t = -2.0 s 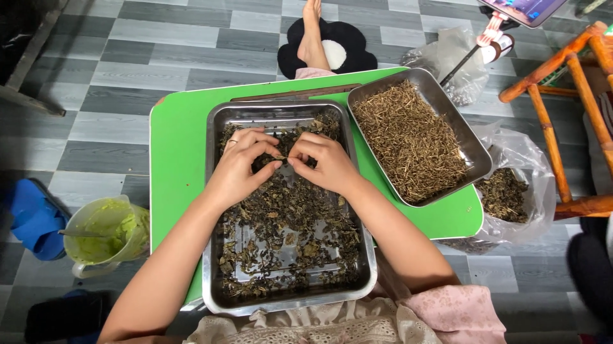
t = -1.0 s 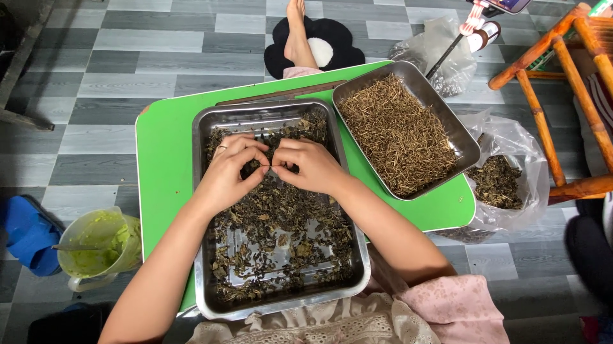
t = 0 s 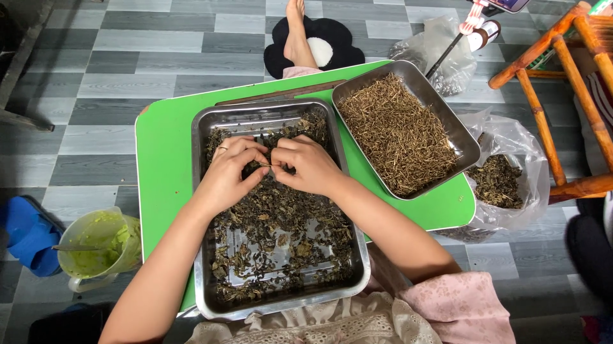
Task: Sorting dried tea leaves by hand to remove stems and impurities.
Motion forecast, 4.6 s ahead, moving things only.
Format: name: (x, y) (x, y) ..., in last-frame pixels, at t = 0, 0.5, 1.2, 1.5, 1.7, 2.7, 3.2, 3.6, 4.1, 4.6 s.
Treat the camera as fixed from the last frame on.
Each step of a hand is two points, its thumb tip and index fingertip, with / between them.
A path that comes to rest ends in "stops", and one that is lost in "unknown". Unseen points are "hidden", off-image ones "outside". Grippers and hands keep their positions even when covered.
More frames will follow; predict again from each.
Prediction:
thin dried tea stem: (270, 166) (270, 162) (283, 147) (282, 147) (282, 149) (281, 149) (279, 149) (278, 152) hidden hidden
left hand: (264, 171)/(265, 166) (262, 163)/(263, 160) (262, 176)/(266, 170) (263, 176)/(266, 170) (263, 177)/(266, 170) (268, 185)/(266, 182) (263, 166)/(261, 164) (262, 162)/(260, 163) (253, 150)/(261, 149) (258, 158)/(260, 155)
right hand: (276, 165)/(284, 170) (276, 162)/(284, 167) (289, 145)/(291, 150) (289, 147)/(290, 151) (288, 149)/(289, 151) (287, 150)/(288, 152) (287, 149)/(288, 154) (285, 150)/(286, 157) (283, 155)/(284, 161) (279, 161)/(278, 157)

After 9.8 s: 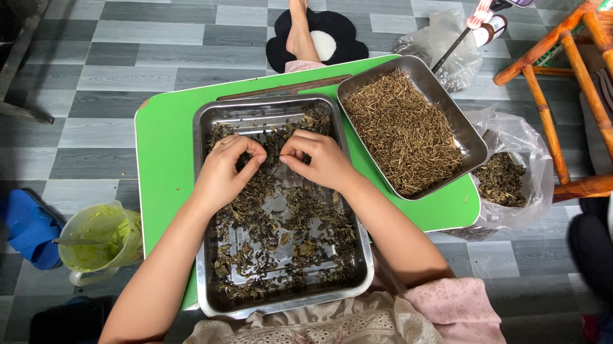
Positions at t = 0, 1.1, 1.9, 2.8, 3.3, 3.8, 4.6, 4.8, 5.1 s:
left hand: (262, 157)/(262, 155) (269, 165)/(273, 166) (267, 162)/(270, 160) (268, 167)/(269, 168) (271, 170)/(275, 171) (276, 176)/(276, 175) (273, 175)/(269, 184) (274, 174)/(276, 179) (279, 178)/(279, 175)
right hand: (285, 154)/(286, 159) (278, 163)/(281, 162) (377, 151)/(376, 148) (299, 206)/(293, 204) (292, 201)/(291, 200) (286, 174)/(285, 172) stops

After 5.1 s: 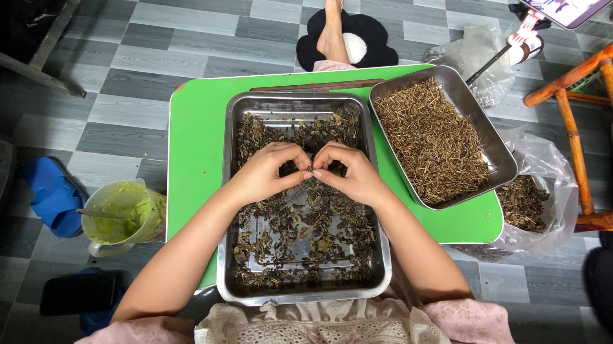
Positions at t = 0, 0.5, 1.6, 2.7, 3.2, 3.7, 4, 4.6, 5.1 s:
left hand: (309, 172)/(308, 169) (300, 177)/(300, 176) (310, 167)/(309, 167) (301, 177)/(303, 177) (311, 164)/(304, 176) (304, 159)/(298, 173) (309, 165)/(298, 171) (300, 171)/(300, 178) (303, 169)/(299, 177)

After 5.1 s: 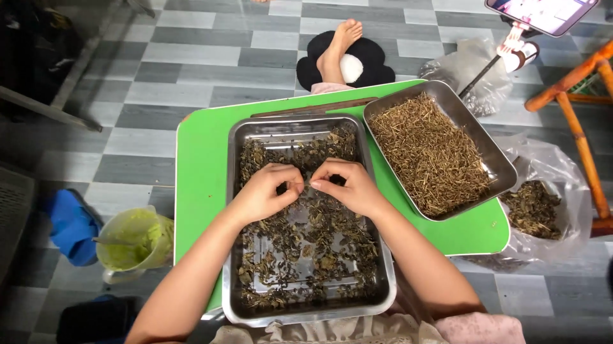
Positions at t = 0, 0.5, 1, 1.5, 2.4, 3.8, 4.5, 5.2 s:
left hand: (300, 187)/(297, 195) (298, 186)/(299, 194) (291, 183)/(293, 189) (295, 187)/(298, 192) (304, 187)/(300, 193) (298, 190)/(299, 195) (302, 186)/(301, 191) (298, 173)/(300, 180)
right hand: (312, 183)/(311, 185) (313, 181)/(312, 180) (316, 181)/(312, 184) (309, 189)/(307, 191) (309, 189)/(313, 191) (311, 198)/(308, 192) (313, 186)/(319, 201) (316, 178)/(318, 195)

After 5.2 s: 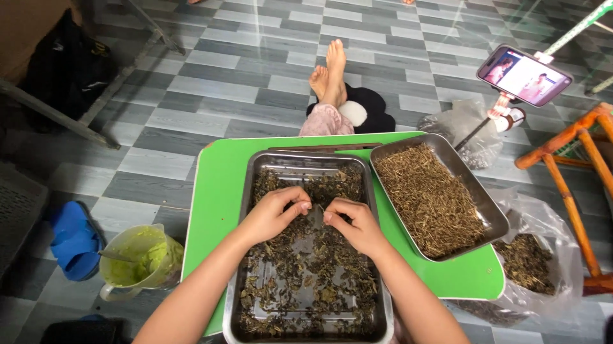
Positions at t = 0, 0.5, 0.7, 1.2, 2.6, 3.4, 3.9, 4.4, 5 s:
pile of dark dried tea leaves: (308, 256) (308, 256) (308, 256) (308, 256) (308, 256) (304, 244) (303, 240) (308, 232) (307, 227)
left hand: (309, 204)/(310, 211) (312, 214)/(311, 215) (313, 216)/(310, 216) (313, 218)/(307, 217) (290, 207)/(300, 206) (285, 201)/(293, 199) (285, 195)/(286, 195) stops
right hand: (325, 210)/(326, 225) (317, 219)/(321, 228) (318, 220)/(320, 229) (318, 220)/(321, 229) (331, 212)/(322, 208) (288, 324)/(254, 331) (260, 318)/(244, 327) (278, 235)/(276, 234) (242, 313)/(244, 311)

